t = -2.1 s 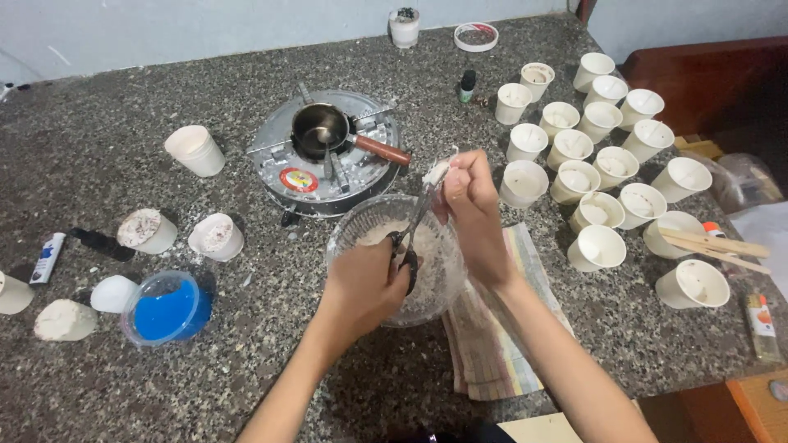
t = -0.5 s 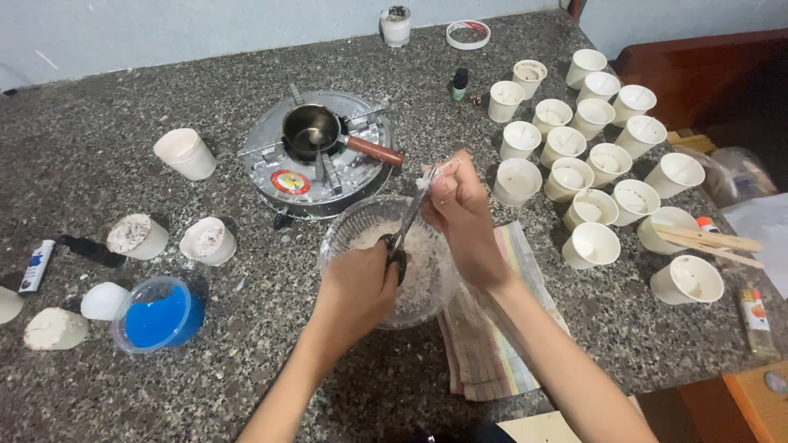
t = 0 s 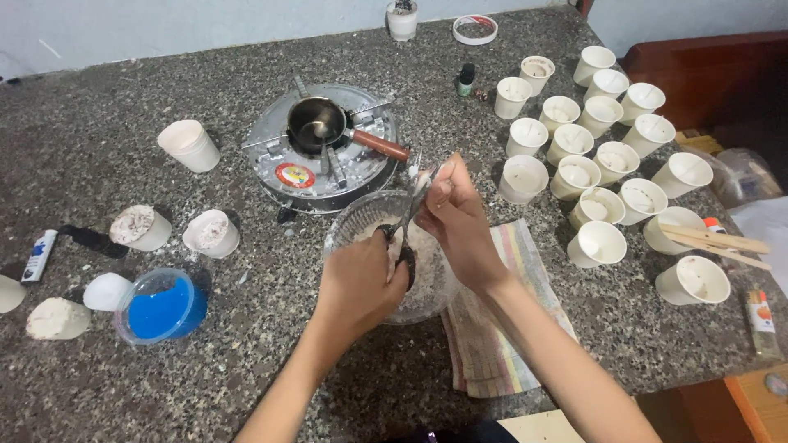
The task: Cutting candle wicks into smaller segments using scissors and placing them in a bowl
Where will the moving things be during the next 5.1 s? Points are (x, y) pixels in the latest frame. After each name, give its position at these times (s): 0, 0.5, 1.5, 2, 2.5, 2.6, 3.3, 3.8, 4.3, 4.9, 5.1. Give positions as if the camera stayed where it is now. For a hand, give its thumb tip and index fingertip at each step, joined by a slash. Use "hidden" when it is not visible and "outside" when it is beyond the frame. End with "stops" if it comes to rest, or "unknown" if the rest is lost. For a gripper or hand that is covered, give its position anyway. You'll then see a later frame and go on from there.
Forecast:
black-handled metal scissors: (405, 221) (406, 221) (406, 222) (408, 224) (404, 222) (404, 223) (405, 221) (406, 222) (406, 224) (391, 211) (392, 212)
left hand: (402, 266)/(380, 245) (399, 257)/(384, 244) (404, 265)/(378, 239) (400, 259)/(386, 255) (398, 260)/(381, 253) (398, 258)/(384, 249) (401, 262)/(389, 259) (399, 255)/(389, 259) (401, 261)/(392, 263) (396, 258)/(376, 265) (387, 252)/(373, 251)
right hand: (435, 180)/(442, 190) (436, 179)/(443, 188) (447, 170)/(438, 184) (441, 175)/(437, 196) (430, 182)/(427, 196) (434, 179)/(430, 190) (430, 179)/(432, 191) (436, 174)/(432, 180) (430, 177)/(424, 186) (444, 171)/(427, 175) (442, 170)/(425, 183)

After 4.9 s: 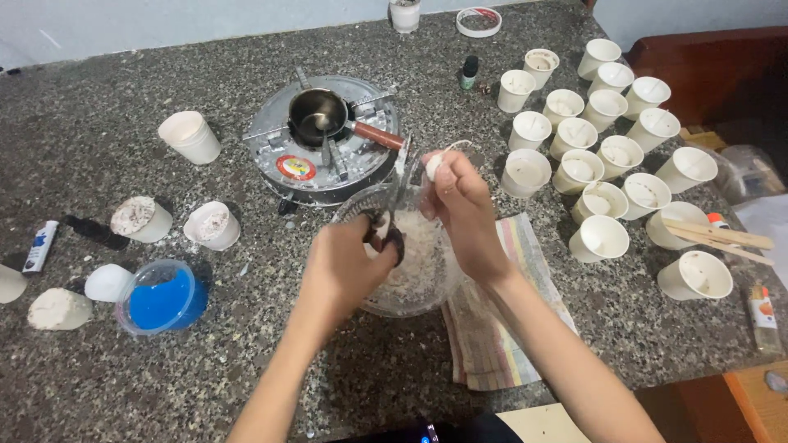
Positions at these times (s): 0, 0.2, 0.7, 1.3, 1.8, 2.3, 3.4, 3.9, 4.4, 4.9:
black-handled metal scissors: (393, 204) (393, 205) (401, 205) (408, 209) (410, 213) stops
left hand: (397, 251)/(377, 258) (388, 245)/(374, 243) (391, 252)/(385, 240) (401, 250)/(387, 239) (400, 250)/(391, 234) (405, 253)/(393, 237) (405, 255)/(391, 228) (407, 251)/(396, 241) (409, 255)/(394, 226) (401, 250)/(392, 231)
right hand: (446, 163)/(429, 167) (444, 162)/(427, 175) (452, 161)/(425, 157) (448, 170)/(446, 175) (443, 169)/(438, 174) (453, 161)/(446, 168) (441, 169)/(434, 180) stops

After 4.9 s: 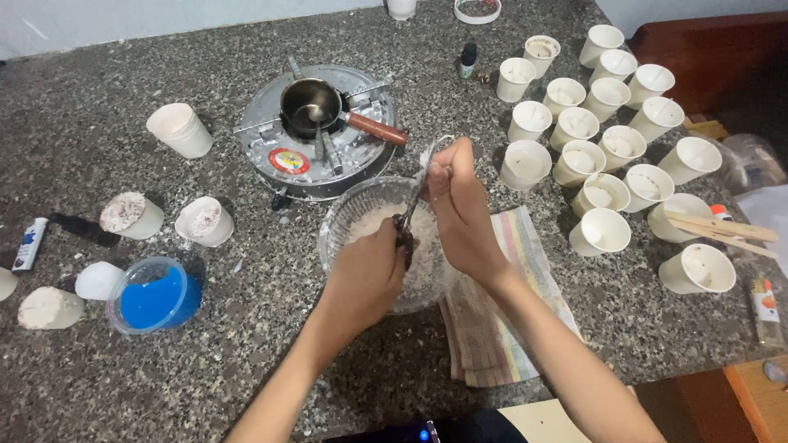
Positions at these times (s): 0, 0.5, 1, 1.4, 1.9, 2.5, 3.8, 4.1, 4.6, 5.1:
left hand: (399, 245)/(389, 225) (405, 251)/(398, 223) (403, 251)/(396, 229) (409, 256)/(398, 226) (405, 252)/(398, 232) (407, 252)/(403, 235) (404, 245)/(398, 223) (404, 247)/(396, 223) (405, 251)/(400, 237) (407, 248)/(402, 244)
right hand: (440, 161)/(433, 178) (435, 169)/(430, 177) (446, 164)/(434, 173) (435, 171)/(430, 178) (442, 167)/(437, 175) (438, 166)/(433, 165) (435, 167)/(422, 171) (440, 159)/(431, 172) (441, 163)/(432, 167) (447, 156)/(442, 161)

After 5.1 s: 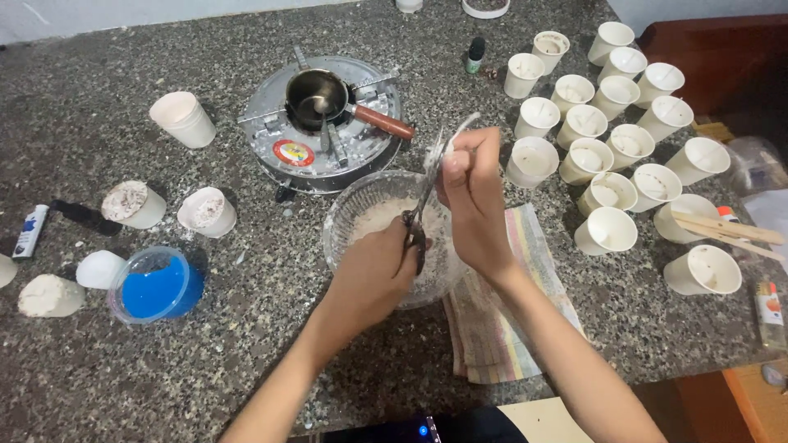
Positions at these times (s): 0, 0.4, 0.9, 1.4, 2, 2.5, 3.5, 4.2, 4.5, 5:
black-handled metal scissors: (419, 209) (413, 207) (417, 207) (418, 210) (420, 208) (412, 208) (405, 197) (411, 199) stops
white wax piece with wick: (443, 150) (436, 151) (437, 153) (432, 155) (443, 145) (419, 146) (415, 146) (432, 145) stops
left hand: (412, 244)/(406, 239) (405, 245)/(402, 232) (410, 245)/(405, 234) (411, 251)/(408, 237) (417, 246)/(406, 249) (417, 237)/(407, 247) (405, 238)/(381, 207) (408, 241)/(393, 238) (402, 240)/(392, 234) (407, 243)/(393, 242)
right hand: (456, 150)/(450, 155) (440, 167)/(434, 168) (455, 164)/(442, 168) (445, 167)/(436, 172) (451, 158)/(450, 173) (433, 153)/(432, 172) (431, 151)/(418, 160) (442, 153)/(435, 167) (442, 151)/(449, 170) (442, 155)/(443, 174)

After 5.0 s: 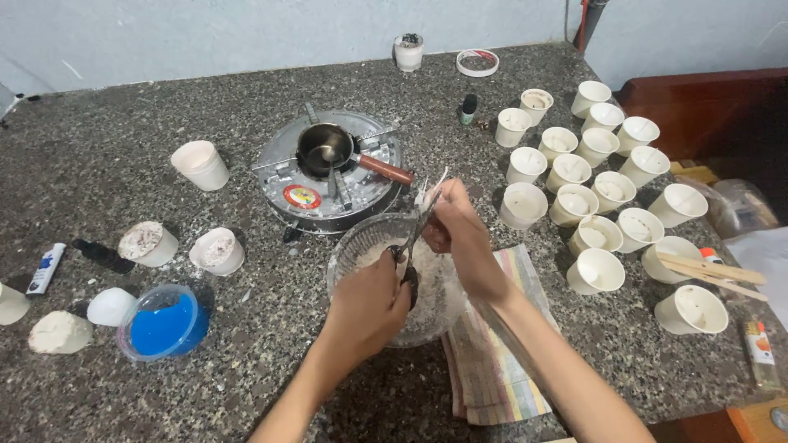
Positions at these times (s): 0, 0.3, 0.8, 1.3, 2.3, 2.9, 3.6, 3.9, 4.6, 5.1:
left hand: (406, 281)/(393, 280) (402, 281)/(393, 265) (405, 287)/(386, 260) (405, 284)/(388, 260) (408, 282)/(394, 272) (410, 279)/(390, 264) (408, 291)/(386, 256) (405, 288)/(383, 260) (406, 284)/(394, 269) (402, 280)/(399, 261)

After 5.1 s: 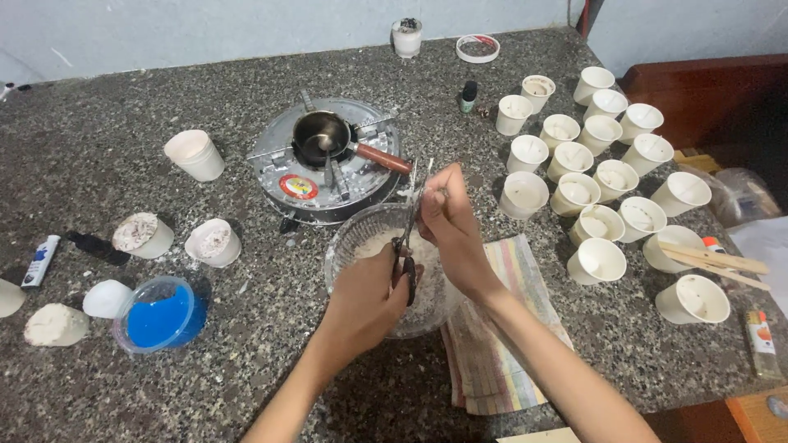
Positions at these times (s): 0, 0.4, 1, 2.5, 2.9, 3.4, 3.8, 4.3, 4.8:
left hand: (402, 270)/(398, 251) (400, 269)/(396, 257) (405, 265)/(410, 254) (407, 277)/(406, 260) (404, 272)/(401, 250) (405, 271)/(396, 247) (406, 276)/(401, 280) (405, 278)/(394, 253) (400, 270)/(397, 259)
right hand: (432, 185)/(425, 198) (436, 182)/(432, 191) (435, 182)/(430, 176) (436, 187)/(430, 188) (439, 189)/(438, 194) (437, 188)/(432, 184) (432, 197)/(430, 200) (437, 203)/(438, 208) (439, 196)/(437, 195)

